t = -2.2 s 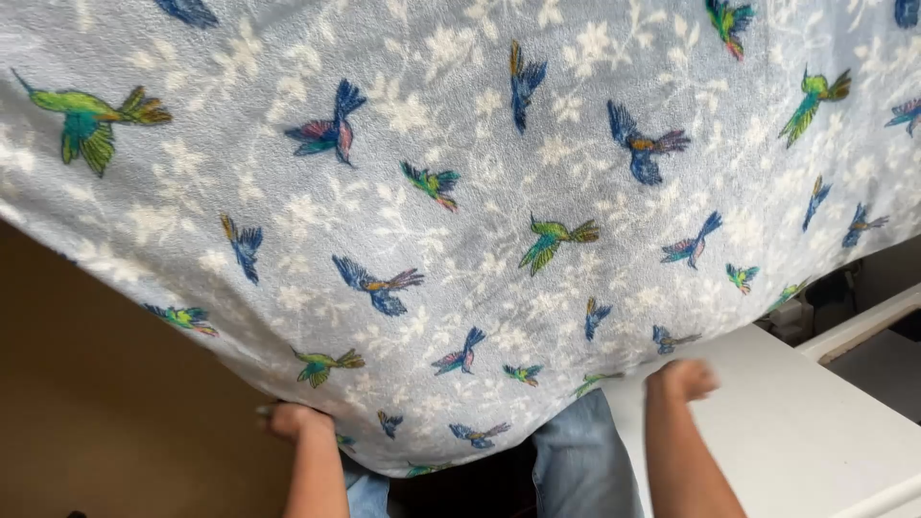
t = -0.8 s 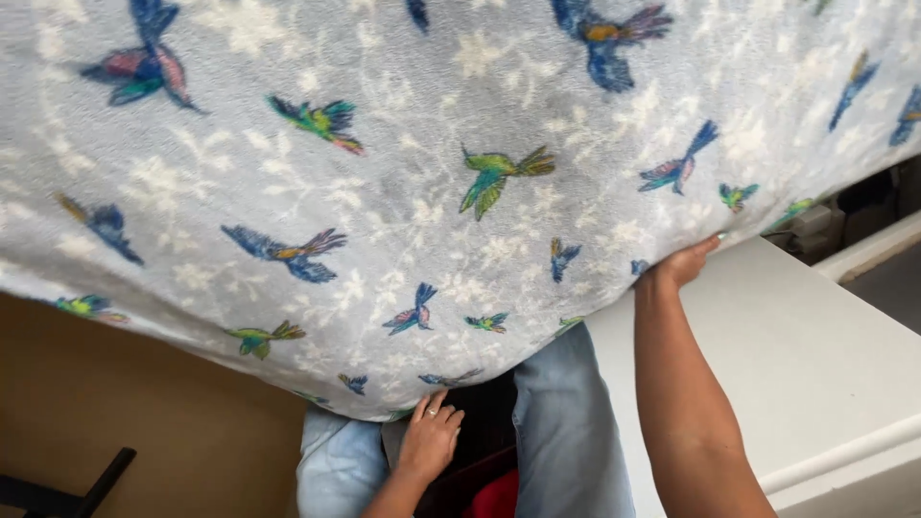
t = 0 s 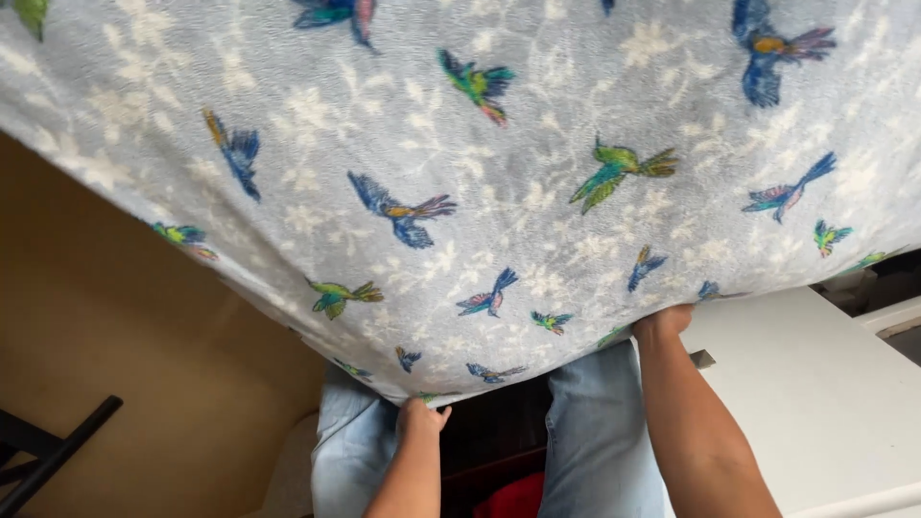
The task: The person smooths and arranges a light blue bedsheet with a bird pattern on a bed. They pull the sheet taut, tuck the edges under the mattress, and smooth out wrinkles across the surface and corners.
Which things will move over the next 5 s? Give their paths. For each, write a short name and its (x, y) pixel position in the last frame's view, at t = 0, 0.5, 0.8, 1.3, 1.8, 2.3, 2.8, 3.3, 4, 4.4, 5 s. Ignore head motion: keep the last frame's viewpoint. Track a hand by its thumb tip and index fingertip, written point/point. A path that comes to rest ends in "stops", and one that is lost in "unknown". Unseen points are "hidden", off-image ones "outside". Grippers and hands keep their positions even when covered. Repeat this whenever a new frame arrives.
light blue bird-pattern bedsheet: (489, 165) (484, 166) (495, 156) (471, 171) (489, 168) (472, 164) (482, 207) (468, 182) (502, 155) (505, 123) (507, 123)
left hand: (411, 395)/(417, 406) (226, 312)/(244, 311) (223, 257)/(223, 255) (210, 283)/(172, 275) (350, 305)/(304, 287) (210, 245)/(209, 245) (209, 239)/(202, 232) (299, 328)/(287, 320) (346, 364)/(339, 345) (331, 350)/(338, 352) (270, 345)/(264, 348)
right hand: (714, 296)/(707, 299) (694, 140)/(766, 101) (407, 241)/(411, 188) (409, 218)/(402, 164) (436, 396)/(403, 386) (280, 200)/(248, 158) (408, 441)/(406, 431) (434, 390)/(402, 383) (516, 381)/(523, 368) (502, 349)/(503, 348) (500, 384)/(491, 408)

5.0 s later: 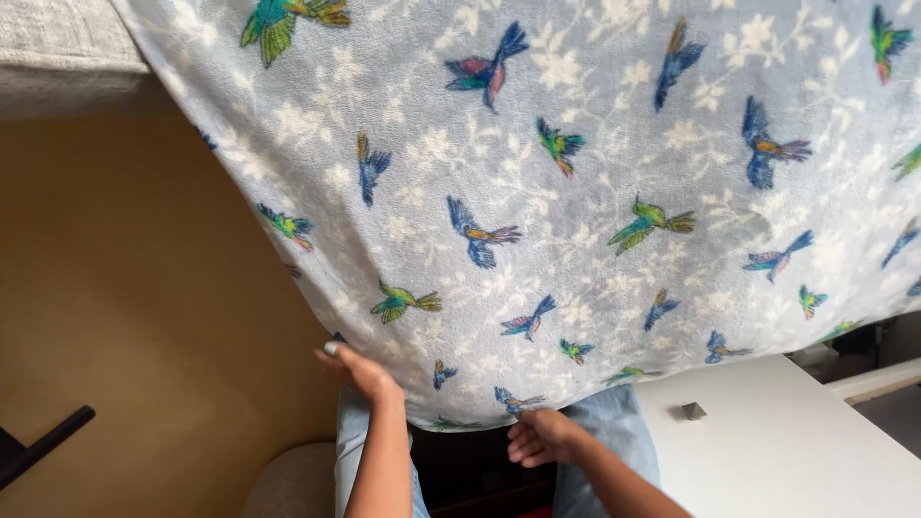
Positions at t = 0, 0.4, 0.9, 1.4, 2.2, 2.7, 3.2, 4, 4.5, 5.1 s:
light blue bird-pattern bedsheet: (554, 187) (566, 182) (525, 183) (535, 184) (515, 228) (526, 240) (544, 207) (579, 175) (777, 123) (777, 123)
left hand: (330, 348)/(314, 354) (376, 306)/(343, 325) (360, 314)/(337, 326) (308, 342)/(305, 379) (439, 418)/(461, 398) (485, 403)/(477, 400) (399, 376)/(396, 387) (379, 311)/(350, 326) unknown
right hand: (521, 417)/(511, 439) (689, 138)/(737, 96) (761, 287)/(798, 292) (736, 355)/(762, 371) (494, 412)/(467, 399) (525, 378)/(525, 351) (698, 352)/(725, 359) (736, 324)/(756, 336) (843, 409)/(829, 396) outside/(901, 502)

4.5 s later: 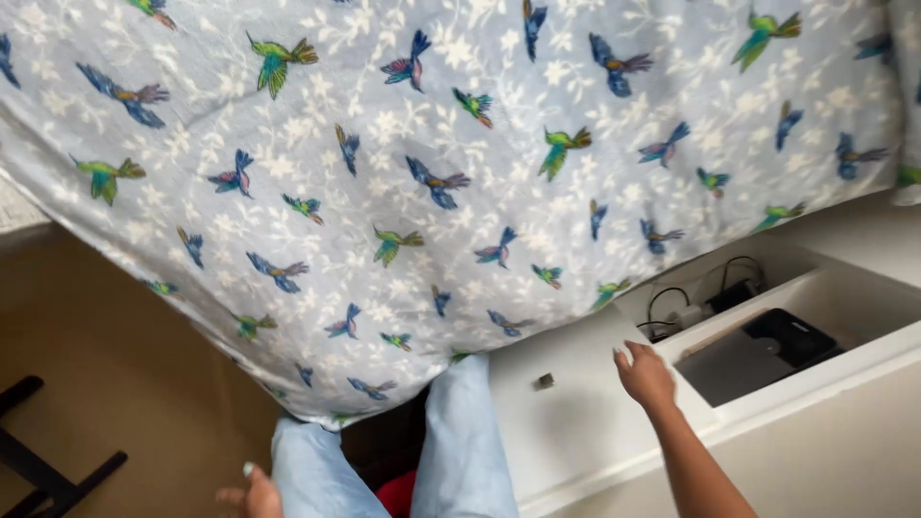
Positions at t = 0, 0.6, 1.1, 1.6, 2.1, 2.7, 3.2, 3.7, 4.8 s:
light blue bird-pattern bedsheet: (432, 165) (432, 165) (432, 165) (432, 165) (432, 165) (432, 165) (432, 165) (309, 209) (306, 183)
right hand: (615, 354)/(621, 347) (656, 474)/(671, 423) (660, 463)/(675, 417) (630, 479)/(644, 425) (631, 481)/(644, 429) (682, 410)/(675, 399) (516, 213)/(513, 205) (379, 172)/(358, 131) unknown

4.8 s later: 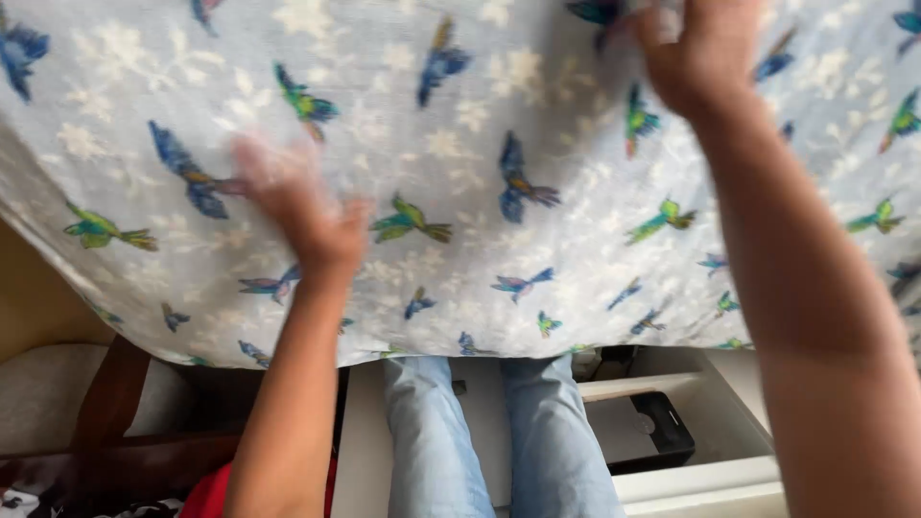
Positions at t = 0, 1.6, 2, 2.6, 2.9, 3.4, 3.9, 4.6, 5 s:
light blue bird-pattern bedsheet: (460, 173) (592, 169) (628, 167) (600, 184) (669, 185) (613, 181) (603, 187) (564, 167) (523, 171)
left hand: (341, 205)/(297, 175) (528, 362)/(505, 361) (578, 317)/(568, 311) (534, 361)/(514, 348) (586, 341)/(573, 339) (547, 333)/(532, 334) (517, 346)/(494, 348) (445, 330)/(462, 338) (435, 334)/(452, 341)

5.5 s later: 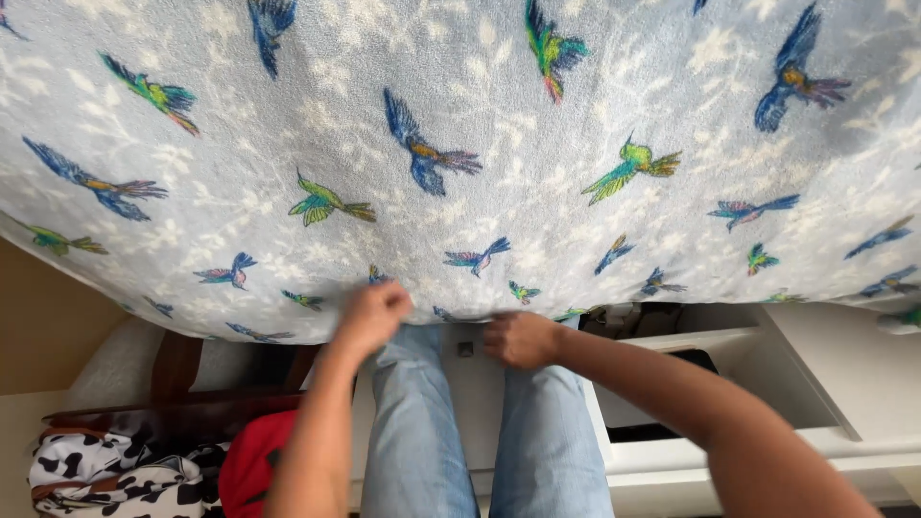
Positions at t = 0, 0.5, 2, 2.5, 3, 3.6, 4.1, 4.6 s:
light blue bird-pattern bedsheet: (475, 158) (444, 170) (395, 149) (335, 135) (407, 118) (428, 108) (475, 153) (477, 166)
left hand: (408, 292)/(409, 294) (461, 295)/(475, 266) (162, 280)/(155, 294) (101, 204)/(44, 197) (121, 267)/(133, 276) (412, 218)/(352, 163) (467, 339)/(488, 311) (485, 316)/(475, 305)
right hand: (495, 349)/(493, 348) (454, 247)/(428, 218) (485, 332)/(490, 331) (398, 149)/(413, 102) (357, 345)/(345, 319) (413, 286)/(400, 252) (532, 101)/(532, 25) (548, 312)/(518, 303)

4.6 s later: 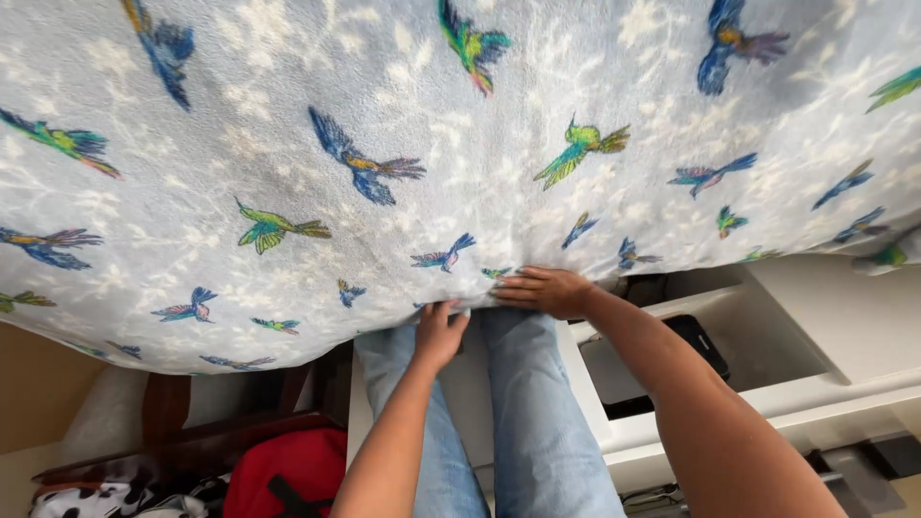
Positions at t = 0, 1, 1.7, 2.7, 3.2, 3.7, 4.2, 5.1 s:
light blue bird-pattern bedsheet: (439, 165) (470, 156) (528, 117) (647, 66) (538, 96) (600, 46) (450, 76) (339, 118)
left hand: (469, 316)/(458, 305) (473, 301)/(458, 307) (523, 281)/(511, 288) (579, 226)/(539, 180) (478, 338)/(457, 285) (548, 204)/(522, 162) (489, 341)/(503, 324) (231, 334)/(167, 333)
right hand: (530, 302)/(499, 298) (577, 256)/(614, 241) unknown

